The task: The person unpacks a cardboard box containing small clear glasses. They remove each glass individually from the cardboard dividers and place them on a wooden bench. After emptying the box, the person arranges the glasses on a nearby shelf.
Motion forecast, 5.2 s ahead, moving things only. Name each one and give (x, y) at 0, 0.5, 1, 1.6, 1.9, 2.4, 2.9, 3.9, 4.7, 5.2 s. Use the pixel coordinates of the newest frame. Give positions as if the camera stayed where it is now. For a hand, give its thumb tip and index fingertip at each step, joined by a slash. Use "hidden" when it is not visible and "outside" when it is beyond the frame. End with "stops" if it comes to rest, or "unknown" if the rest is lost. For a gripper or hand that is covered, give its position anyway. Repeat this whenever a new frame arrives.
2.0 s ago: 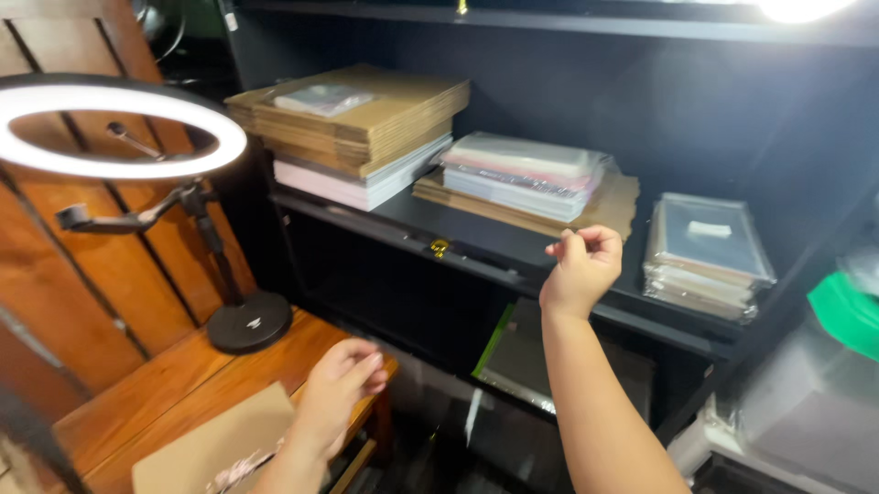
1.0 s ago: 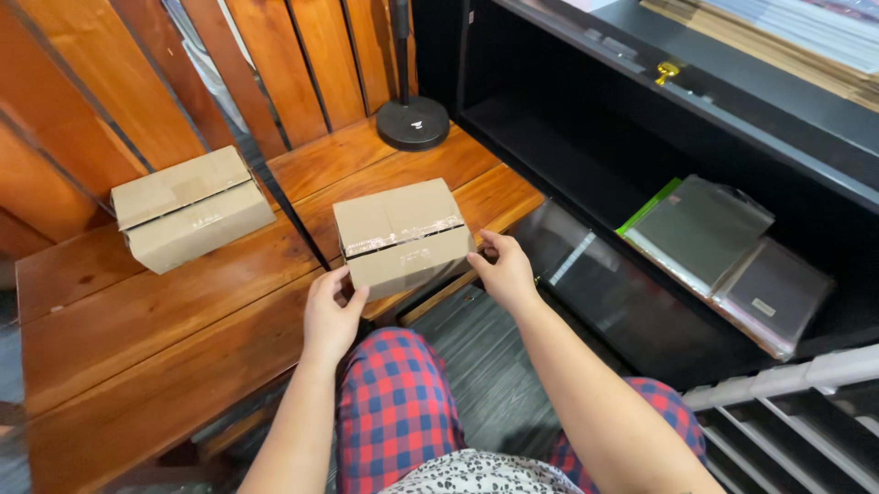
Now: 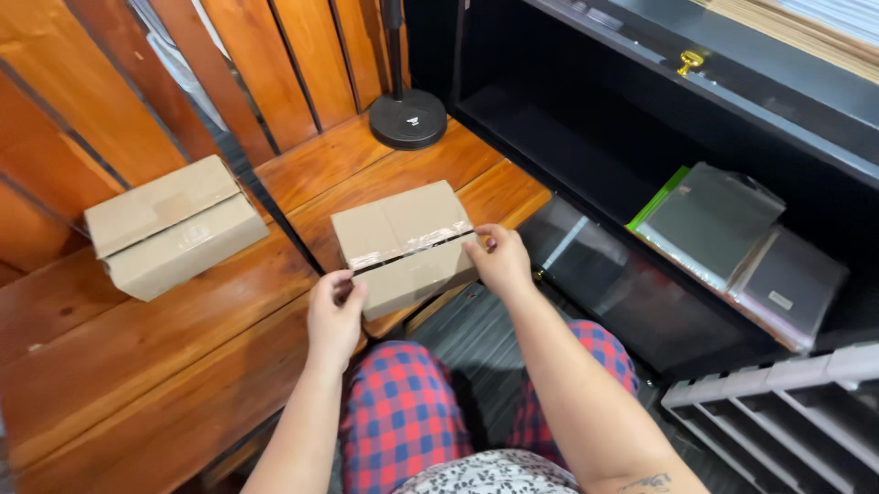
cardboard box with dividers: (408, 250) (409, 244) (407, 245) (344, 299) (324, 309) (325, 310) (324, 307) (323, 310) stops
small clear glass: hidden (454, 217) (453, 222) (382, 262) (364, 272) stops
small clear glass: hidden (425, 230) (422, 233) (355, 283) (336, 293) stops
left hand: (363, 284)/(350, 273) (342, 170)/(337, 172) (329, 205)/(319, 210) (247, 285)/(252, 283) (227, 268)/(229, 278) (261, 366)/(258, 376) (270, 385)/(274, 380) (368, 475)/outside (373, 345)/(338, 318) (380, 341)/(339, 326)
right hand: (467, 245)/(478, 233) (470, 242)/(477, 232) (468, 265)/(477, 227) (411, 314)/(411, 268) (387, 318)/(392, 278) (394, 290)/(396, 279) (403, 273)/(396, 274) (438, 388)/(432, 385) (384, 320)/(386, 280) (381, 321)/(387, 279)

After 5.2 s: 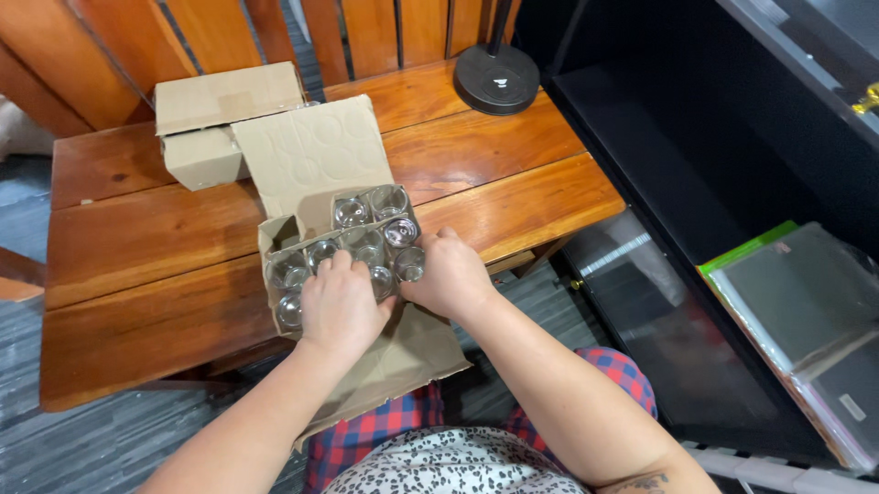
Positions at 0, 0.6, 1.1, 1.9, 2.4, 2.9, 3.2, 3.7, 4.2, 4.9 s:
small clear glass: (409, 265) (409, 263) (412, 251) (535, 154) (555, 111) (547, 105) (549, 99) stops
left hand: (394, 308)/(358, 280) (394, 301)/(360, 276) (411, 276)/(400, 234) (538, 180)/(528, 150) (565, 131)/(549, 108) (559, 120)/(538, 105) (558, 123)/(534, 110) (559, 140)/(542, 120) (402, 197)/(389, 178) (372, 305)/(358, 266)
right hand: (401, 290)/(420, 248) (402, 291)/(422, 250) (408, 269)/(428, 226) (531, 183)/(560, 136) (558, 132)/(577, 102) (549, 132)/(570, 96) (543, 132)/(567, 100) (533, 161)/(561, 130) (467, 209)/(472, 190) (390, 300)/(386, 255)

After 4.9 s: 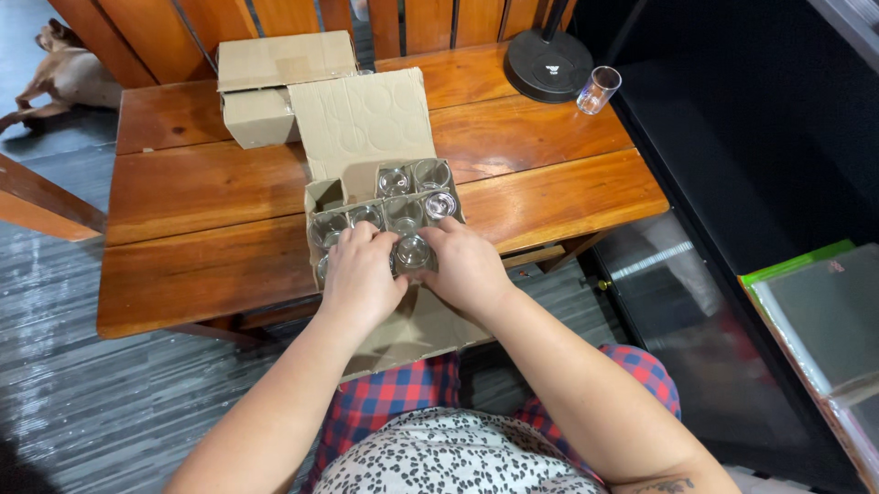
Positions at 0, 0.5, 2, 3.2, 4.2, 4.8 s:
small clear glass: (411, 254) (411, 253) (577, 153) (616, 130) (616, 115) (607, 115)
left hand: (403, 282)/(393, 242) (399, 282)/(393, 241) (588, 169)/(557, 136) (622, 153)/(607, 125) (624, 146)/(592, 123) (607, 179)/(597, 158)
right hand: (422, 279)/(422, 234) (415, 276)/(420, 236) (571, 182)/(604, 156) (607, 144)/(627, 131) (617, 131)/(633, 118) (574, 164)/(588, 137)

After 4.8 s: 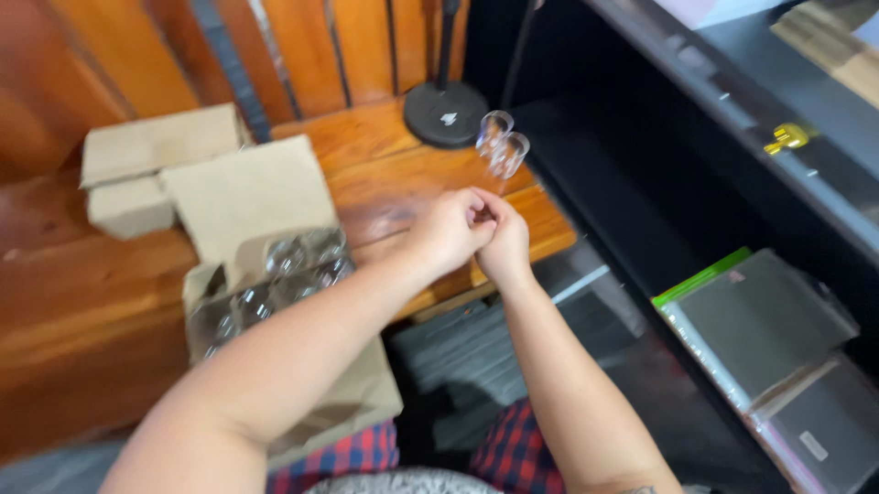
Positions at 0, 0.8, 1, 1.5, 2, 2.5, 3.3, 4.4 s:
small clear glass: (334, 272) (331, 277) (330, 278) (332, 278) (330, 278) (341, 258) (423, 233) (464, 151)
left hand: (495, 228)/(484, 208) (286, 323)/(277, 286) (309, 314)/(305, 278) (318, 306)/(310, 265) (313, 303)/(310, 271) (337, 294)/(325, 242) (436, 251)/(418, 203) (473, 172)/(457, 147)
right hand: (464, 216)/(473, 187) (331, 307)/(331, 266) (333, 307)/(338, 263) (327, 304)/(339, 262) (319, 301)/(334, 263) (339, 270)/(357, 232) (416, 266)/(441, 224) (449, 181)/(477, 157)

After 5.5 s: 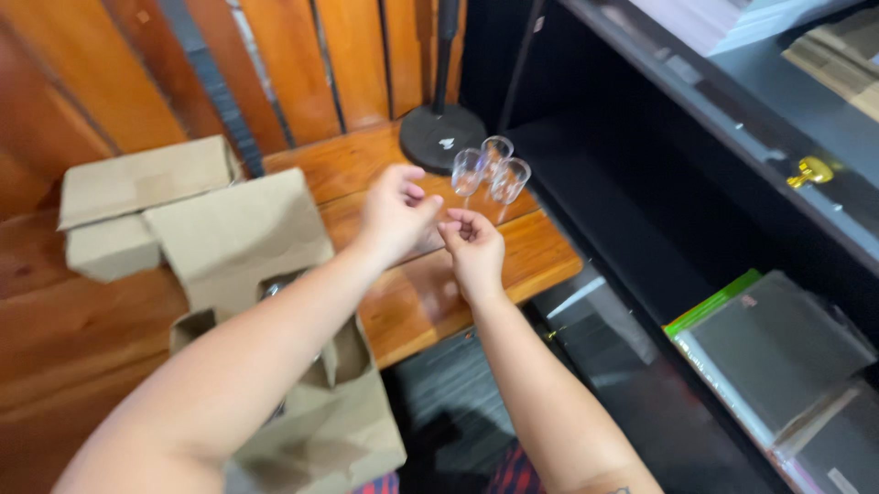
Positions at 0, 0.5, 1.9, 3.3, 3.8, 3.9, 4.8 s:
small clear glass: hidden (290, 353) (282, 333) (487, 198) stops
left hand: (437, 199)/(422, 177) (283, 352)/(270, 315) (280, 372)/(263, 319) (499, 221)/(477, 194) (501, 214)/(481, 195) (501, 215)/(478, 196) (411, 307)/(407, 276)
right hand: (442, 224)/(451, 210) (320, 342)/(318, 309) (288, 365)/(302, 308) (485, 218)/(504, 193) (490, 208)/(506, 193) (491, 208)/(504, 194) (380, 282)/(397, 260)

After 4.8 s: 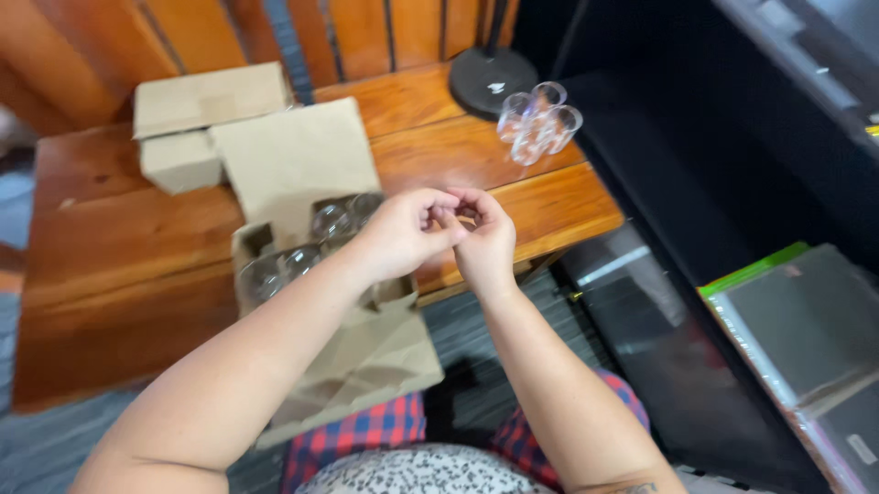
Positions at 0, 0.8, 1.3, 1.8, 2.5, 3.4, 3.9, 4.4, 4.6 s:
small clear glass: hidden (306, 309) (311, 305) (310, 296) (505, 201) (572, 161) (577, 156) stops
left hand: (461, 233)/(458, 206) (288, 328)/(289, 294) (299, 330)/(293, 291) (300, 320)/(296, 275) (495, 230)/(491, 188) (574, 178)/(568, 162) (585, 181)/(566, 155) (577, 190)/(560, 156) (585, 206)/(570, 172)
right hand: (432, 209)/(449, 190) (328, 319)/(321, 284) (324, 325)/(324, 283) (319, 323)/(320, 272) (488, 233)/(518, 181) (564, 174)/(595, 146) (563, 168)/(597, 142) (563, 168)/(594, 147) (584, 181)/(604, 162)

